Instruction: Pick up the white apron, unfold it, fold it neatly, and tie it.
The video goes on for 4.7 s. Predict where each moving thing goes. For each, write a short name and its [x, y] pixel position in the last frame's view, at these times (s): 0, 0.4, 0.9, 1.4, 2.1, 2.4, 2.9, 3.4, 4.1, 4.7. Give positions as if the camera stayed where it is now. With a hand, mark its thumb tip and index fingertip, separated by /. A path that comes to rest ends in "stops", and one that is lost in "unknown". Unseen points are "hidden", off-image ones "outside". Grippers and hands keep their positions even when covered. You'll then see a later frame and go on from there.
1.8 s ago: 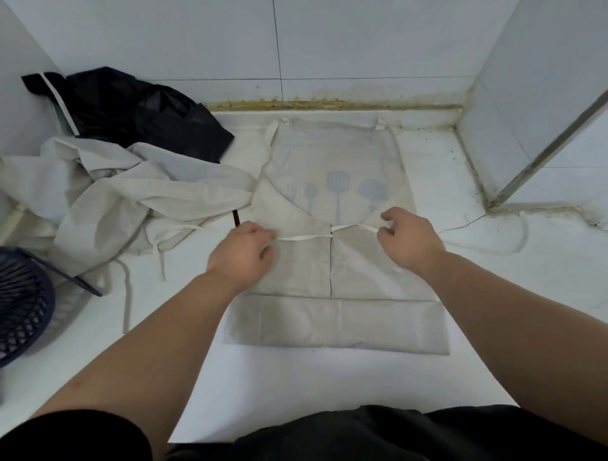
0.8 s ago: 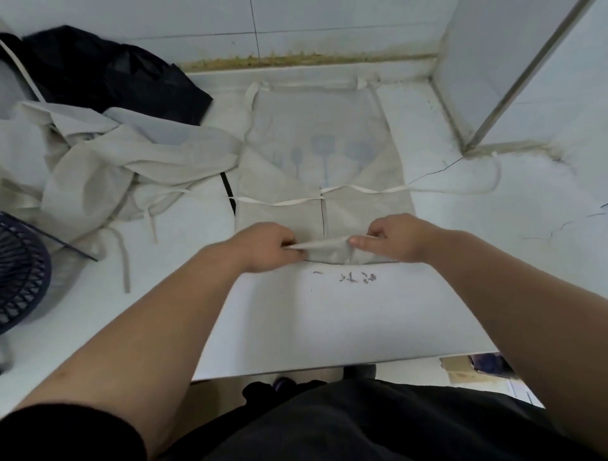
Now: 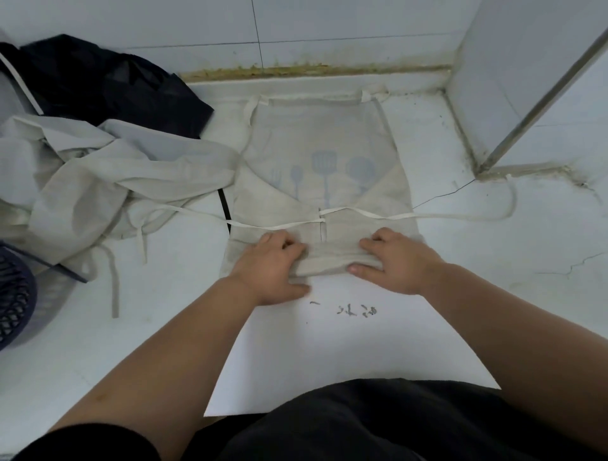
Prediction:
white apron with utensil print: [321, 190] [324, 170] [321, 173] [339, 205] [344, 235] [341, 230] [342, 227] [345, 222] [344, 205] [341, 204]
left hand: [308, 286]/[306, 244] [291, 207]/[274, 206] [327, 250]/[311, 203] [344, 289]/[325, 238] [324, 329]/[295, 268] [285, 292]/[293, 281] [270, 249]/[251, 262] [336, 291]/[322, 238] [313, 218]/[284, 227] [341, 257]/[328, 203]
right hand: [348, 265]/[357, 244] [374, 208]/[382, 205] [341, 245]/[348, 203] [347, 284]/[356, 233] [364, 313]/[387, 264] [368, 300]/[390, 286] [418, 254]/[425, 252] [352, 287]/[372, 232] [377, 225]/[403, 223] [345, 242]/[356, 201]

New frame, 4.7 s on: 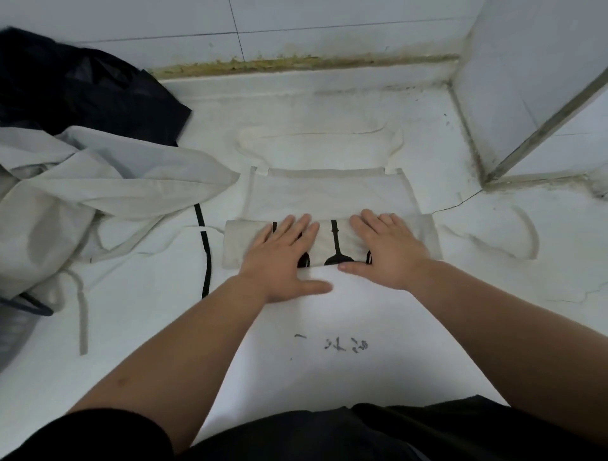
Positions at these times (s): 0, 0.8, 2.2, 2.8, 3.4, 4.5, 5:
white apron with utensil print: [332, 221] [334, 233] [337, 238] [328, 251] [329, 251] [358, 248] [347, 253]
left hand: [331, 281]/[318, 219] [304, 236]/[319, 204] [332, 253]/[336, 219] [271, 259]/[253, 235] [266, 249]/[235, 255] [327, 268]/[317, 237] [321, 271]/[318, 240]
right hand: [336, 266]/[349, 214] [362, 238]/[349, 204] [353, 237]/[354, 205] [362, 260]/[387, 221] [362, 258]/[382, 216] [402, 232]/[468, 217] [398, 243]/[400, 225]

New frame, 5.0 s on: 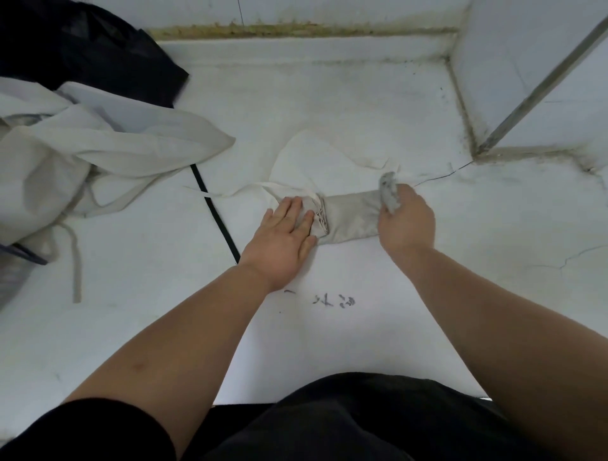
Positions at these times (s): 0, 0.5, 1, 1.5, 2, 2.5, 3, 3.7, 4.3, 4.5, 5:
white apron with utensil print: [337, 217] [330, 221] [326, 222] [324, 217] [321, 213] stops
left hand: [311, 232]/[309, 204] [312, 235]/[312, 203] [315, 242]/[308, 229] [318, 210]/[311, 197] [313, 191]/[312, 199] [325, 195]/[324, 211] [310, 179]/[316, 195] [316, 195]/[321, 180] [310, 194]/[321, 188] [307, 195]/[320, 187] [316, 214]/[323, 200]
right hand: [388, 208]/[391, 191] [362, 227]/[350, 212] [337, 229]/[331, 216] [329, 204]/[330, 208] [317, 187]/[335, 201] [312, 182]/[312, 204] [321, 195]/[332, 206] [319, 194]/[322, 203] [314, 193]/[312, 199] [308, 186]/[306, 198] [310, 191]/[314, 191]

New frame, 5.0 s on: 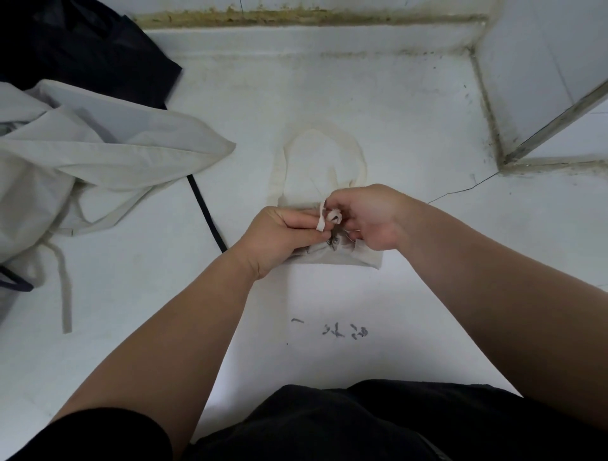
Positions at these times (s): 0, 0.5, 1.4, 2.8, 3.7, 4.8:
white apron with utensil print: [329, 240] [329, 241] [333, 236] [325, 242] [332, 205] [327, 198]
left hand: [326, 237]/[334, 222] [325, 233]/[330, 224] [349, 239]/[328, 238] [263, 222]/[253, 243] [284, 226]/[290, 202] [316, 193]/[272, 184]
right hand: [319, 209]/[324, 211] [340, 196]/[341, 202] [462, 172]/[404, 191] [383, 224]/[387, 241] [378, 207]/[374, 196] [326, 205]/[367, 196]

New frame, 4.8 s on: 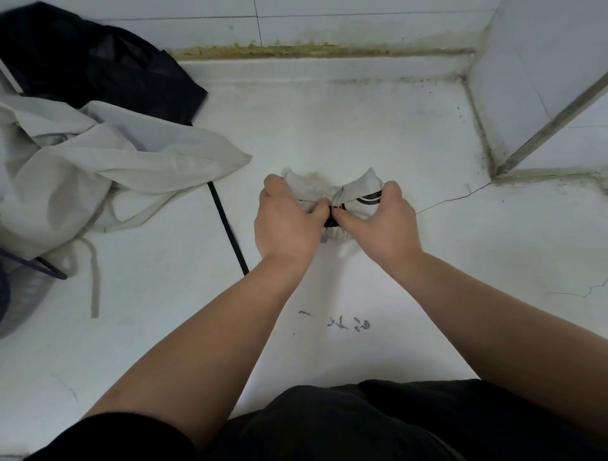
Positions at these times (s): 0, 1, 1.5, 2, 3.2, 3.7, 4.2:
white apron with utensil print: [333, 200] [338, 210] [339, 211] [339, 236] [335, 243] [335, 254] [346, 259]
left hand: [322, 195]/[284, 187] [332, 198]/[330, 198] [322, 206]/[324, 202] [315, 208]/[324, 200] [316, 221]/[324, 223] [331, 226]/[331, 236] [341, 227]/[352, 226]
right hand: [332, 205]/[368, 198] [350, 196]/[363, 214] [352, 196]/[344, 194] [352, 187]/[342, 194] [360, 194]/[350, 199] [324, 229]/[324, 226] [333, 226]/[339, 237]

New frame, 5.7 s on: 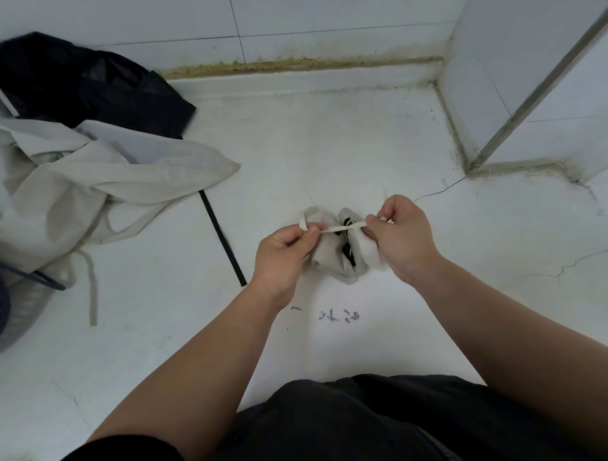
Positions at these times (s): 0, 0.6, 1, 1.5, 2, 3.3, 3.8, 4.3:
white apron with utensil print: [342, 245] [347, 241] [351, 248] [348, 252] [344, 231] [342, 247] [339, 249] [338, 250]
left hand: [317, 231]/[325, 238] [310, 199]/[320, 206] [316, 208]/[330, 214] [320, 214]/[329, 224] [306, 203]/[316, 210] [334, 221]/[339, 213] [326, 217]/[330, 215] [326, 219]/[325, 217]
right hand: [366, 220]/[378, 217] [382, 204]/[393, 191] [351, 209]/[375, 233] [332, 233]/[354, 241] [363, 205]/[367, 219] [336, 201]/[340, 217] [331, 219]/[338, 236] [338, 227]/[330, 236]

